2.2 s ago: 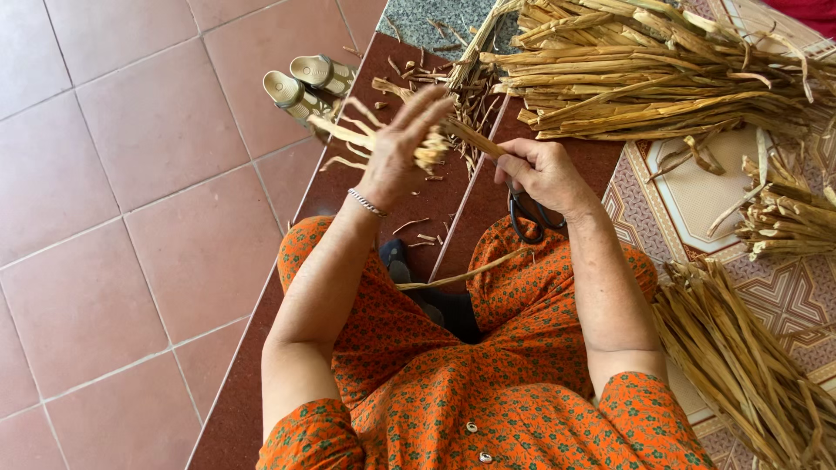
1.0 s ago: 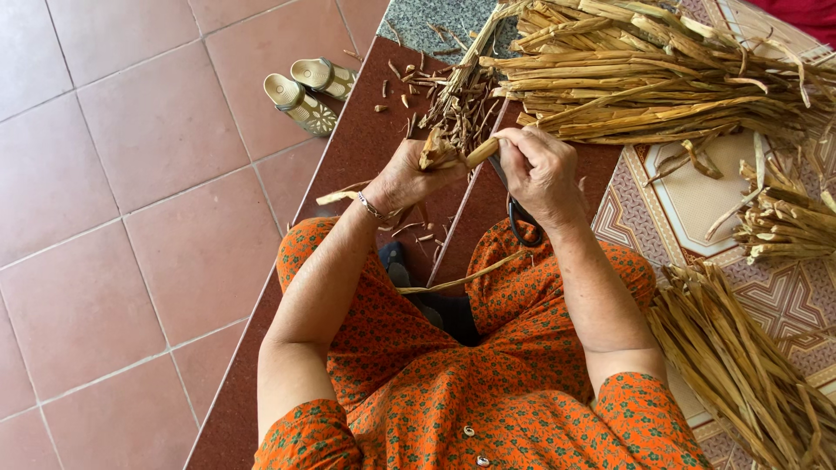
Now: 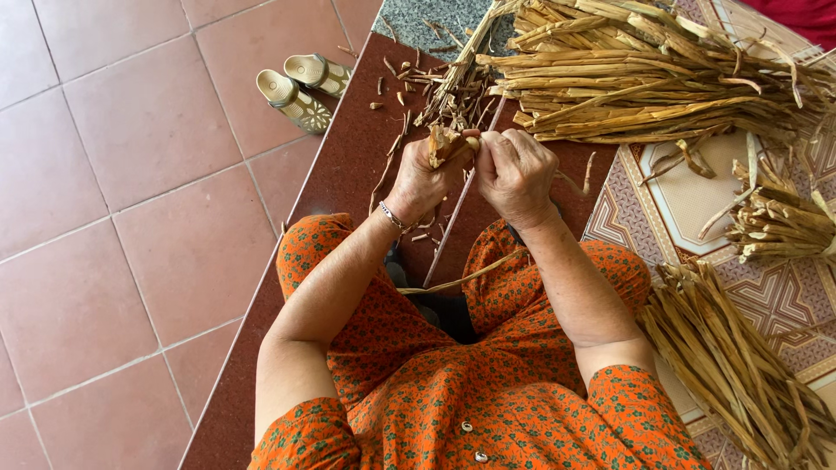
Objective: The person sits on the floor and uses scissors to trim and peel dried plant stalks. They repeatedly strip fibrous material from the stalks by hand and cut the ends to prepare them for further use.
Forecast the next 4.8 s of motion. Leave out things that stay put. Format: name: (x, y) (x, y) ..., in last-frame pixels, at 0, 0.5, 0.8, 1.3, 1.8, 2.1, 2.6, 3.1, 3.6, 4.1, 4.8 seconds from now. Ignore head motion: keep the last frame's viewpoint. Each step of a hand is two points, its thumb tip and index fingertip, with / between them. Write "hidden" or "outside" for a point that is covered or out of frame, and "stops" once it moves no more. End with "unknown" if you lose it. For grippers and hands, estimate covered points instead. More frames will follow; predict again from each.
bundle of dried stalks: (441, 149) (395, 136) (421, 155) (386, 137) (246, 116) (252, 130) (383, 133) (341, 140) (292, 130) (363, 142) (386, 134)
single dried stalk: (475, 146) (506, 112) (473, 113) (431, 149) hidden hidden hidden hidden hidden hidden hidden
single dried stalk: hidden hidden hidden hidden hidden hidden (480, 101) (400, 171) hidden hidden hidden
single dried stalk: hidden hidden hidden hidden hidden hidden hidden hidden hidden (566, 162) (423, 143)
left hand: (472, 151)/(477, 134) (414, 104)/(419, 88) (435, 113)/(460, 114) (374, 80)/(387, 94) (172, 74)/(184, 69) (249, 78)/(228, 70) (412, 101)/(422, 96) (306, 76)/(317, 84) (307, 87)/(285, 79) (388, 108)/(384, 101) (388, 93)/(398, 93)
right hand: (482, 133)/(486, 140) (521, 108)/(519, 116) (502, 133)/(499, 132) (456, 169)/(447, 170) (492, 171)/(492, 170) (558, 152)/(546, 136) (488, 117)/(492, 119) (411, 191)/(420, 195) (565, 163)/(564, 147) (497, 124)/(508, 121) (441, 176)/(436, 176)

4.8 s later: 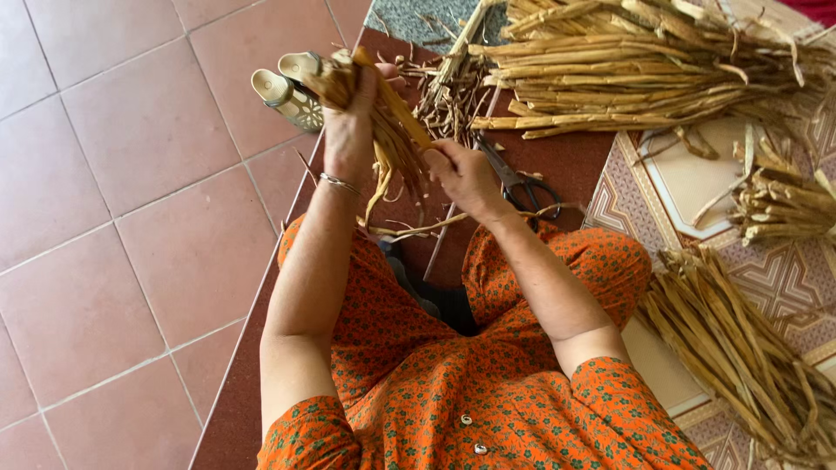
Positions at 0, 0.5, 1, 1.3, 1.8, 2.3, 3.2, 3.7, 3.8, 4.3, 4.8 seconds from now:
bundle of dried stalks: (372, 117) (329, 131) (255, 141) (255, 127) (341, 133) (388, 125) (351, 121) (377, 118) (377, 120) (358, 121) (347, 126)
single dried stalk: (411, 125) (361, 165) (332, 197) hidden hidden hidden hidden hidden hidden hidden hidden
single dried stalk: (562, 123) (562, 123) (562, 123) (562, 123) (525, 122) (417, 112) (401, 113) (425, 106) (431, 103) (421, 116) (432, 115)
left hand: (371, 74)/(382, 74) (289, 61)/(300, 73) (195, 93)/(204, 103) (211, 60)/(209, 69) (359, 93)/(353, 80) (411, 100)/(416, 84) (376, 92)/(372, 77) (407, 116)/(399, 93) (407, 117)/(394, 101) (405, 127)/(389, 79) (405, 120)/(400, 93)
right hand: (431, 158)/(427, 159) (381, 188)/(386, 202) (404, 259)/(406, 271) (475, 171)/(479, 171) (497, 114)/(502, 114) (433, 111)/(430, 128) (445, 127)/(444, 119) (480, 110)/(474, 86) (484, 102)/(481, 83) (474, 115)/(485, 135) (464, 117)/(473, 104)

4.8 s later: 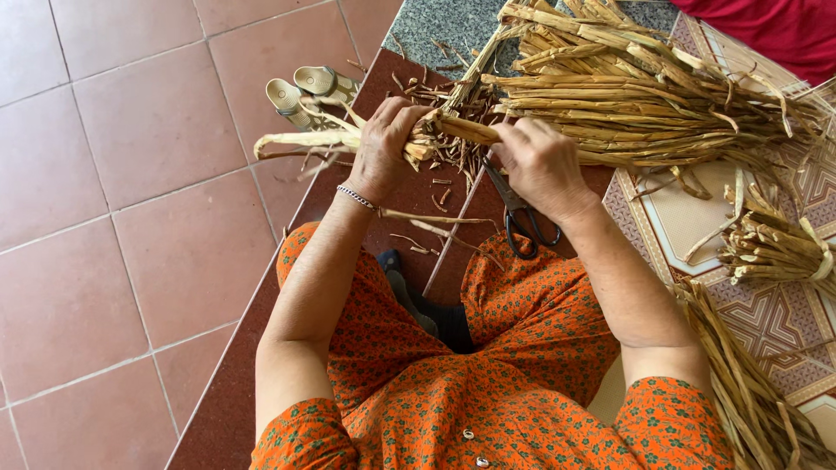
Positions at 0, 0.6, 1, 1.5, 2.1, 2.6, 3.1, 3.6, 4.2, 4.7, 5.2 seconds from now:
bundle of dried stalks: (372, 138) (402, 146) (408, 145) (439, 152) (448, 162) (442, 154) (441, 152) (371, 130) (390, 152) (393, 143) (434, 166)
single dried stalk: (475, 132) (460, 137) (476, 133) (482, 140) (483, 147) (478, 152) (473, 145) (511, 123) (505, 140) (488, 150) (499, 149)
left hand: (428, 138)/(427, 112) (432, 124)/(435, 116) (443, 142)/(437, 128) (471, 157)/(467, 133) (476, 171)/(479, 142) (478, 160)/(472, 147) (470, 142)/(465, 125) (397, 93)/(396, 84) (442, 162)/(452, 118) (435, 150)/(457, 120) (469, 160)/(475, 148)
right hand: (486, 139)/(494, 128) (479, 143)/(489, 151) (505, 137)/(507, 144) (510, 126)/(499, 119) (502, 145)/(505, 157) (490, 149)/(491, 157) (481, 149)/(485, 159) (519, 146)/(529, 122) (515, 152)/(517, 124) (508, 165)/(502, 171) (522, 133)/(524, 130)

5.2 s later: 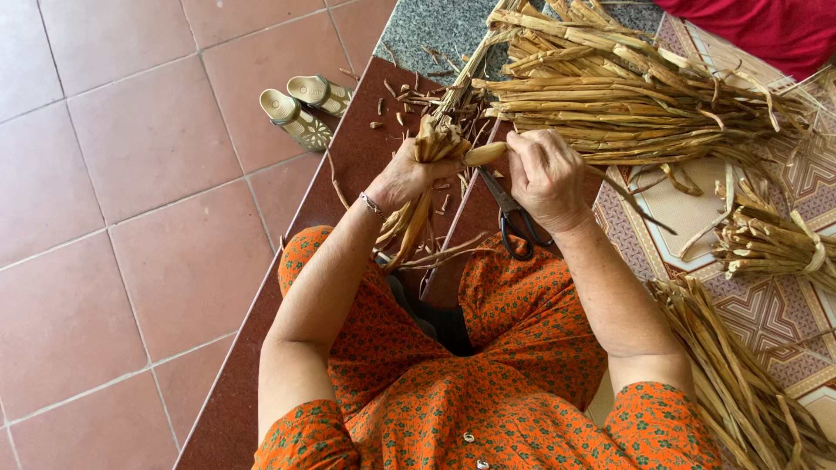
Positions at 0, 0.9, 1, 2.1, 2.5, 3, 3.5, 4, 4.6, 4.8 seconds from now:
bundle of dried stalks: (426, 172) (426, 165) (424, 165) (428, 165) (420, 164) (396, 152) (390, 145) (383, 138) (379, 147) (382, 147)
single dried stalk: (487, 154) (484, 161) (482, 162) (463, 163) (469, 141) (456, 114) (447, 136) (442, 135) (412, 188) (414, 186)
left hand: (460, 166)/(466, 154) (459, 164)/(463, 152) (458, 160)/(460, 151) (459, 159)/(465, 146) (447, 136)/(450, 129) (392, 99)/(411, 104) (397, 113)/(402, 94) (385, 90)/(391, 76) (343, 71)/(352, 85) (351, 60)/(359, 75)
right hand: (510, 138)/(512, 135) (511, 165)/(517, 185) (506, 168)/(509, 188) (467, 159)/(467, 157) (475, 141)/(471, 138) (508, 142)/(506, 135) (490, 168)/(486, 155) (491, 169)/(491, 157) (450, 227)/(443, 249) (448, 231)/(439, 250)

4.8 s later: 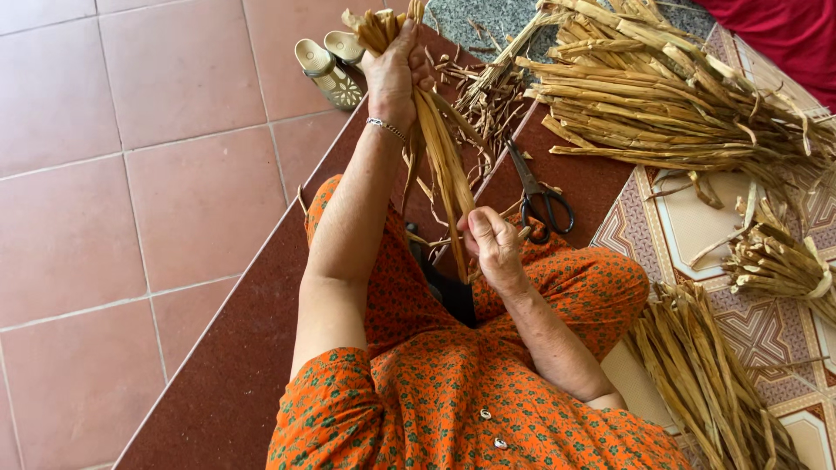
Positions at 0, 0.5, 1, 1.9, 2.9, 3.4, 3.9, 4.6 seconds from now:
bundle of dried stalks: (423, 117) (435, 109) (428, 103) (417, 128) (402, 82) (424, 90) (522, 163) (465, 153)
single dried stalk: (449, 163) (478, 136) (458, 122) hidden hidden hidden hidden hidden
left hand: (410, 21)/(414, 38) (446, 42)/(453, 44) (439, 36)/(448, 43) (384, 27)/(388, 48) (190, 53)/(194, 36) (226, 79)/(182, 83) (489, 197)/(495, 110) (467, 153)/(469, 161)
right hand: (475, 214)/(462, 232) (501, 183)/(498, 167) (469, 152)/(453, 166) (413, 190)/(404, 163) (547, 90)/(551, 87) (543, 82)/(553, 91) (506, 162)/(512, 162) (557, 232)/(566, 225)

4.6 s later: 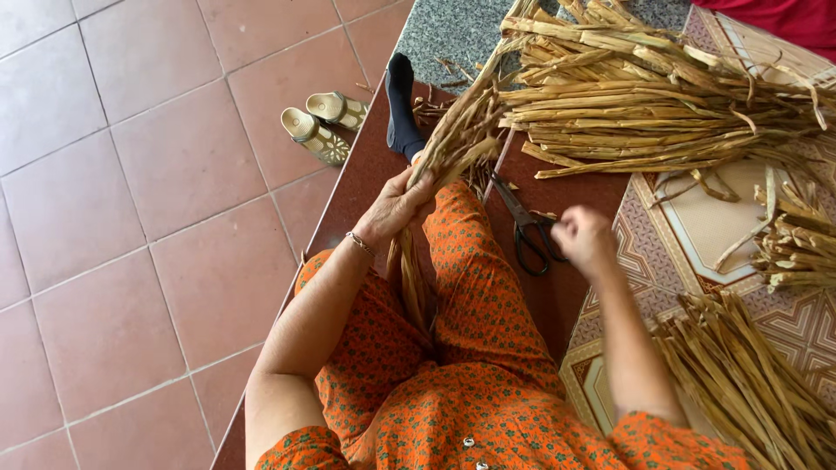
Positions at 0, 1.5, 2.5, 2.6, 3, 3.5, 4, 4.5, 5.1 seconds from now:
bundle of dried stalks: (431, 176) (409, 199) (405, 204) (406, 203) (398, 201) (388, 212) (355, 198) stops
black-handled scissors: (525, 225) (508, 220) (483, 211) (484, 210) (513, 225) (497, 204) (509, 237) (459, 229) (484, 227)
left hand: (432, 176)/(438, 182) (422, 192)/(433, 197) (425, 191)/(434, 201) (424, 192)/(434, 199) (407, 187)/(421, 189) (398, 201)/(411, 197) (351, 172)/(364, 181) (349, 174)/(365, 190) (336, 176)/(356, 188)
right hand: (560, 225)/(570, 216) (494, 247)/(504, 199) (470, 240)/(484, 191) (471, 241)/(478, 198) (532, 256)/(490, 218) (536, 209)/(468, 206) (526, 260)/(491, 227) (466, 253)/(448, 225) (509, 234)/(464, 224)

